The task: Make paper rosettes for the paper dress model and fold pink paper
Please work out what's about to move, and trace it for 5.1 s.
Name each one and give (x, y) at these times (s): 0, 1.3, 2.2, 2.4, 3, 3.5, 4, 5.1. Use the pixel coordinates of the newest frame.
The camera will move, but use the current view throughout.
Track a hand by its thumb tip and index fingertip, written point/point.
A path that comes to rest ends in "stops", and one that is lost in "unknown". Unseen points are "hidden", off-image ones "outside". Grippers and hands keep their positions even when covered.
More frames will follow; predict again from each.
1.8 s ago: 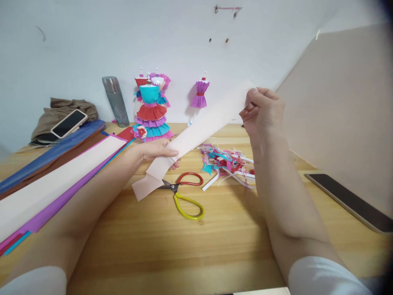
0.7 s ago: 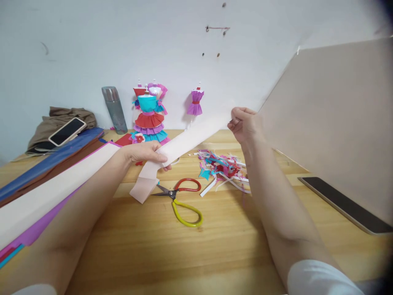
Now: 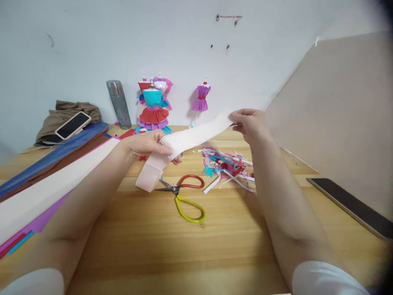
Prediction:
scissors with red and yellow handles: (181, 193) (180, 195) (223, 165) (227, 152) (229, 153) (228, 154) (224, 154) (226, 157)
long pale pink paper strip: (194, 136) (176, 129) (179, 126) (183, 129) (190, 142) (191, 152) stops
left hand: (175, 156)/(178, 159) (177, 113)/(182, 127) (149, 88)/(181, 108) (157, 92)/(185, 111) (176, 110)/(193, 142) (190, 157)/(198, 146) (189, 159)/(198, 145) (187, 159)/(193, 147)
right hand: (227, 116)/(234, 116) (190, 199)/(181, 187) (216, 180)/(203, 166) (219, 162)/(208, 153) (223, 162)/(206, 156) (227, 162)/(207, 158) (221, 164)/(208, 160) (225, 165)/(209, 165)

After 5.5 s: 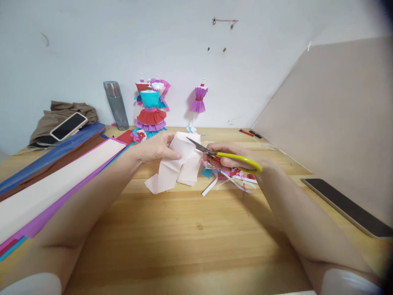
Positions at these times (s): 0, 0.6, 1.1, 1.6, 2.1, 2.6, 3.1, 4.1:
scissors with red and yellow handles: (222, 155) (219, 156) (218, 155) (218, 156) (216, 156) (214, 157) (213, 158) (188, 222)
long pale pink paper strip: (187, 154) (188, 154) (187, 154) (188, 156) (190, 158) (190, 160) stops
short pale pink paper piece: hidden hidden hidden hidden hidden hidden (163, 183) (100, 164)
left hand: (183, 160)/(191, 149) (184, 160)/(191, 149) (184, 160)/(192, 147) (186, 161)/(193, 149) (186, 164)/(194, 151) (187, 166)/(195, 154) (184, 165)/(200, 148) (189, 162)/(196, 148)
right hand: (219, 162)/(207, 164) (212, 165)/(203, 163) (213, 164)/(206, 163) (213, 165)/(204, 163) (207, 164)/(201, 163) (206, 164)/(202, 164) (205, 168)/(202, 165) (191, 217)/(186, 214)

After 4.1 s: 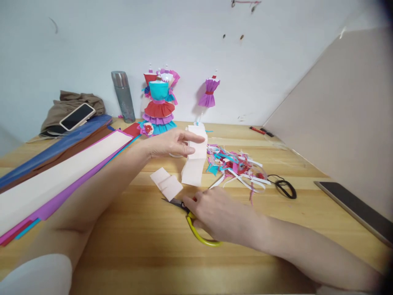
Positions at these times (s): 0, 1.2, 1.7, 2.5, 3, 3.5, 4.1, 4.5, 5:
long pale pink paper strip: (195, 157) (205, 143) (218, 124) (200, 139) (192, 146) (183, 155) (185, 157) (186, 156) (180, 137)
left hand: (197, 156)/(205, 143) (208, 147)/(219, 137) (209, 148)/(219, 142) (208, 121)/(199, 137) (206, 136)/(199, 132) (193, 152)/(193, 147) (199, 127)/(190, 129) (196, 121)/(189, 126) (180, 89)/(171, 99)
right hand: (197, 211)/(190, 209) (142, 169)/(136, 171) (208, 163)/(182, 155) (196, 143)/(190, 136) (193, 149)/(183, 134) (196, 126)/(201, 129) (195, 126)/(200, 130) (195, 128)/(197, 126) (178, 156)/(179, 156)

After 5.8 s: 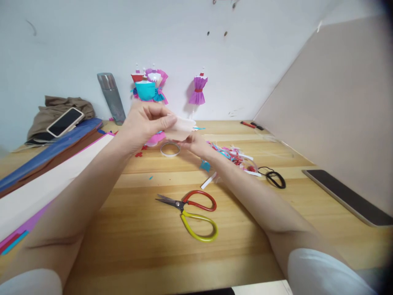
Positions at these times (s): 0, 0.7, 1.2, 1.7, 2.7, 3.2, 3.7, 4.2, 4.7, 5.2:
long pale pink paper strip: (180, 129) (174, 140) (174, 139) (174, 140) (175, 135) stops
left hand: (177, 118)/(173, 122) (181, 124)/(177, 129) (177, 124)/(175, 119) (178, 124)/(174, 125) (178, 121)/(174, 120) (179, 120)/(172, 121) (179, 117)/(168, 113) (188, 123)/(177, 113) (181, 124)/(177, 114) (182, 124)/(179, 115)
right hand: (176, 146)/(174, 142) (181, 126)/(186, 126) (183, 125)/(185, 128) (182, 124)/(187, 125) (184, 123)/(188, 124) (184, 123)/(189, 125) (185, 122)/(190, 124) (185, 121)/(191, 123) (186, 122)/(190, 123) (182, 124)/(191, 120)

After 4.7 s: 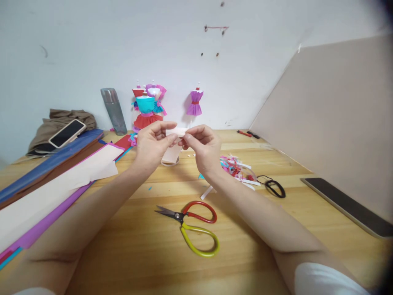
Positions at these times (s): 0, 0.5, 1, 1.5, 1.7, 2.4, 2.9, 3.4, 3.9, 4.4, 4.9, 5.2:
left hand: (180, 136)/(176, 127) (180, 136)/(177, 127) (180, 134)/(180, 131) (181, 134)/(181, 135) (178, 135)/(180, 136) (176, 135)/(176, 137) (177, 137)/(175, 139) (178, 134)/(173, 135) (182, 138)/(176, 127) (176, 133)/(177, 136) (174, 140)/(176, 141) (172, 140)/(175, 140)
right hand: (184, 134)/(188, 134) (181, 136)/(188, 132) (183, 134)/(185, 133) (184, 136)/(182, 135) (185, 135)/(183, 135) (178, 136)/(180, 134) (180, 136)/(184, 136) (181, 135)/(186, 135) (184, 133)/(189, 132) (184, 131)/(191, 131) (180, 132)/(189, 133) (179, 133)/(187, 135)

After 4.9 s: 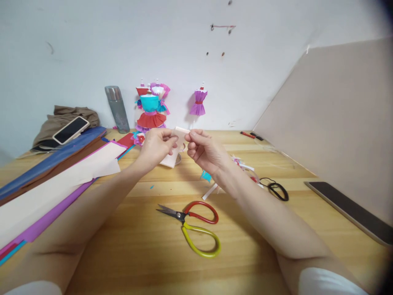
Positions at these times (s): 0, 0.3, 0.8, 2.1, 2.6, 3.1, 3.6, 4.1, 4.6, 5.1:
left hand: (177, 139)/(179, 140) (175, 139)/(178, 139) (184, 135)/(179, 129) (183, 131)/(176, 132) (182, 130)/(176, 133) (181, 131)/(173, 131) (187, 134)/(176, 124) (191, 139)/(183, 127) (188, 135)/(182, 130) (182, 135)/(181, 128)

